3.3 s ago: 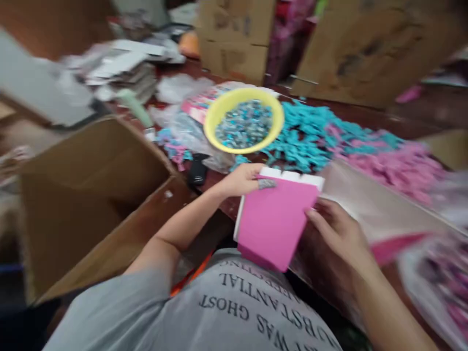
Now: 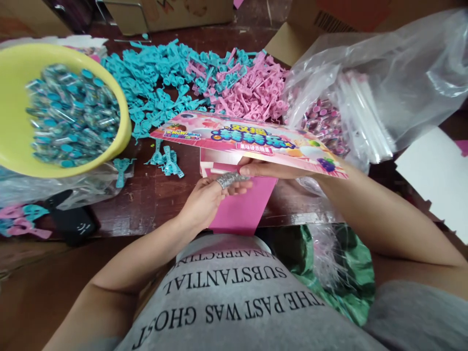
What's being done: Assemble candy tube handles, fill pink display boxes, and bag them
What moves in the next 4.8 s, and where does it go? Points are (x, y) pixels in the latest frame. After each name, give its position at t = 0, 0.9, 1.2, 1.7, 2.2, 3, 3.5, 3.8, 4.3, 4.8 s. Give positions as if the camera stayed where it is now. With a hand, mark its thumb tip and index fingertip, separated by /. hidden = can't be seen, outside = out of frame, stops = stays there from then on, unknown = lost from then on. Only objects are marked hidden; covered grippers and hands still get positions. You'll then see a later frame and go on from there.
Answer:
pink and white cardboard insert: (241, 198) (241, 197) (240, 197) (210, 159) (224, 211) (234, 208) (238, 213) (238, 215) (234, 215) (232, 214)
left hand: (236, 175)/(240, 180) (239, 180)/(239, 179) (236, 177)/(235, 179) (153, 193)/(141, 188) (200, 176)/(200, 156) (215, 178)/(212, 164) (231, 175)/(237, 197) (226, 174)/(232, 200) (231, 194)/(234, 201) (228, 196)/(231, 201)
right hand: (237, 179)/(243, 178) (237, 166)/(246, 174) (234, 167)/(241, 178) (254, 160)/(253, 157) (240, 173)/(237, 157) (236, 164)/(237, 167) (227, 181)/(235, 184) (225, 174)/(237, 187) (225, 191)/(229, 191) (227, 189)/(226, 190)

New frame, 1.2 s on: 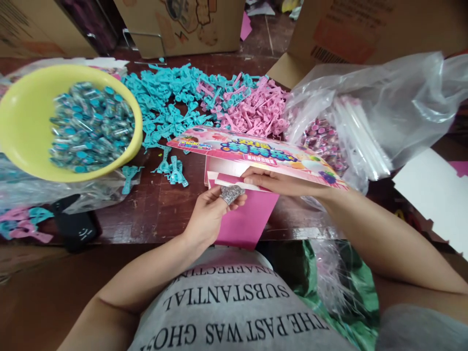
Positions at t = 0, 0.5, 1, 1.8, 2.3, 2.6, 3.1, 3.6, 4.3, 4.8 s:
pink and white cardboard insert: (244, 208) (216, 170) (227, 222) (237, 219) (241, 223) (242, 225) (238, 226) (236, 224) (251, 206) (252, 156)
left hand: (241, 188)/(239, 190) (159, 200)/(148, 195) (206, 185)/(206, 167) (220, 189)/(218, 175) (236, 186)/(241, 208) (232, 185)/(236, 210) (236, 204)/(238, 212) (233, 206)/(235, 211) (193, 240)/(184, 226) (204, 175)/(188, 150)
right hand: (240, 179)/(246, 189) (258, 172)/(257, 170) (244, 184)/(242, 169) (240, 176)/(241, 178) (233, 192)/(240, 195) (232, 185)/(242, 197) (230, 201)/(234, 201) (233, 199)/(231, 201) (270, 161)/(264, 153) (291, 182)/(292, 172)

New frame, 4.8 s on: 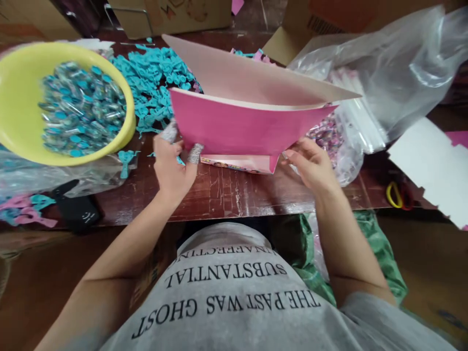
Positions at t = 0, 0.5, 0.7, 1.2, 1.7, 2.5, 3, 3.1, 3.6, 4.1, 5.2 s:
pink printed display box with lid: (252, 112) (262, 132) (260, 120) (267, 122) (276, 123) (276, 123) (268, 117) (268, 100) (258, 115) stops
pink and white cardboard insert: (245, 127) (252, 148) (260, 143) (272, 150) (279, 147) (260, 153) (262, 144) (261, 144) (258, 146) (245, 143) (234, 144)
left hand: (198, 150)/(180, 126) (215, 154)/(206, 142) (220, 155)/(213, 148) (228, 152)/(220, 143) (243, 150)/(242, 134) (249, 131)/(243, 125) (241, 123)/(241, 126) (243, 128)/(244, 129) (250, 152)/(248, 137) (235, 149)/(238, 143) (126, 197)/(133, 190)
right hand: (285, 151)/(286, 143) (281, 164)/(286, 159) (286, 163)/(292, 157) (292, 162)/(302, 156) (306, 156)/(308, 151) (284, 119)/(270, 124) (270, 130)/(269, 129) (269, 128)/(268, 129) (261, 133)/(255, 130) (253, 134)/(255, 132) (125, 179)/(120, 180)

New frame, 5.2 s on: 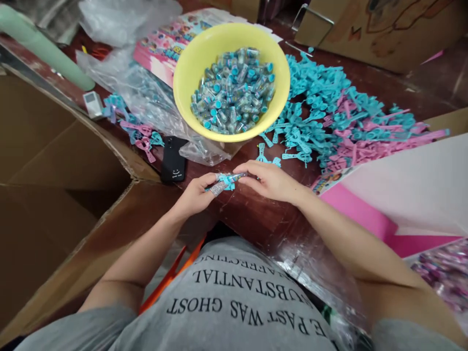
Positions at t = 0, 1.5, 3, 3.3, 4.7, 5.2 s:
teal plastic handle: (227, 181) (198, 179) (248, 188) (261, 193) (355, 184) (349, 180)
clear candy tube with teal cap: (242, 175) (196, 166) (258, 178) (274, 186) (373, 186) (357, 175)
clear candy tube with teal cap: hidden hidden (276, 188) (278, 203) (373, 193) hidden
left hand: (224, 186)/(230, 181) (199, 178)/(198, 181) (256, 197)/(250, 195) (269, 205)/(267, 199) (328, 221)/(349, 218) (327, 225)/(345, 218)
right hand: (242, 177)/(235, 172) (182, 140)/(185, 129) (274, 194)/(269, 178) (271, 208)/(270, 198) (363, 191)/(363, 184) (352, 182)/(354, 177)

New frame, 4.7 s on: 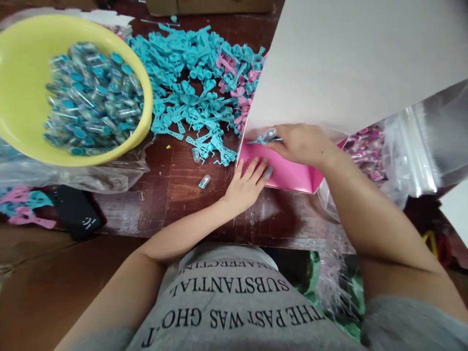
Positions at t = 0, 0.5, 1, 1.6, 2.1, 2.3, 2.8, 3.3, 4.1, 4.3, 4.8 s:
teal plastic handle: hidden hidden hidden (205, 143) (195, 169) (190, 177) (169, 187) (163, 194) (200, 200) (211, 196) (259, 147)
clear candy tube with teal cap: (269, 135) (252, 133) (259, 137) stops
clear candy tube with teal cap: (204, 181) (204, 181) (204, 181) (212, 169) (203, 161) (197, 169) (183, 182) (163, 179) (212, 190) (221, 185) (278, 140)
clear candy tube with teal cap: (196, 155) (196, 155) (196, 155) (196, 155) (196, 155) (196, 155) (196, 155) (188, 166) (219, 199) (229, 194) (281, 147)
left hand: (259, 183)/(273, 171) (262, 186)/(273, 171) (256, 193)/(267, 181) (197, 143)/(209, 132) (192, 175)/(196, 174) (188, 178)/(192, 179) (162, 192)/(173, 185) (166, 194)/(169, 194) (202, 204)/(202, 202) (214, 200)/(212, 197) (248, 187)/(250, 179)
right hand: (264, 143)/(266, 136) (252, 141)/(255, 134) (248, 149)/(249, 131) (215, 173)/(210, 166) (204, 167)/(197, 157) (199, 174)/(192, 167) (172, 189)/(184, 180) (190, 166)/(185, 166) (214, 193)/(218, 204) (228, 198)/(232, 198) (264, 154)/(265, 147)

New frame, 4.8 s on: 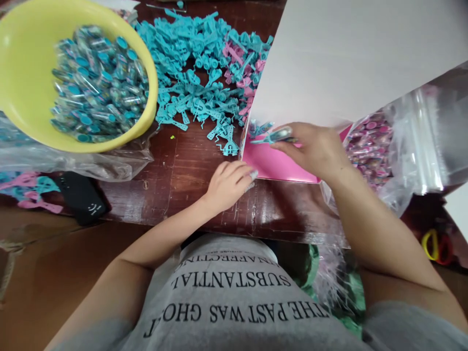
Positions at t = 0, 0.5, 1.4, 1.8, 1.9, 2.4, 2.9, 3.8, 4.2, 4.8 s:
yellow bowl of candy tubes: (75, 73) (75, 73) (75, 73) (94, 91) (113, 107) (106, 113) (101, 110) stops
teal plastic handle: (263, 139) (257, 139) (254, 142) stops
teal plastic handle: (230, 145) (230, 145) (216, 172) (183, 184) (172, 185) (138, 189) (184, 193) (181, 190) (178, 191) (204, 190)
clear candy tube with teal cap: (282, 133) (269, 134) (266, 137) stops
clear candy tube with teal cap: hidden hidden hidden hidden hidden hidden (184, 185) (184, 178) (175, 177) (206, 174)
clear candy tube with teal cap: hidden hidden hidden hidden hidden hidden hidden hidden (150, 99) (213, 190)
left hand: (251, 180)/(252, 173) (252, 179)/(257, 181) (207, 171)/(213, 165) (174, 195)/(177, 181) (164, 197)/(161, 185) (137, 192)/(134, 179) (180, 198)/(183, 192) (187, 197)/(183, 183) (182, 193)/(181, 195) (207, 195)/(207, 192)
right hand: (268, 146)/(269, 140) (254, 142)/(265, 141) (141, 134)/(117, 110) (125, 145)/(115, 125) (138, 153)/(131, 137) (132, 134)/(113, 119) (185, 191)/(178, 184) (127, 106)/(157, 120) (154, 121)/(146, 113) (218, 195)/(210, 191)

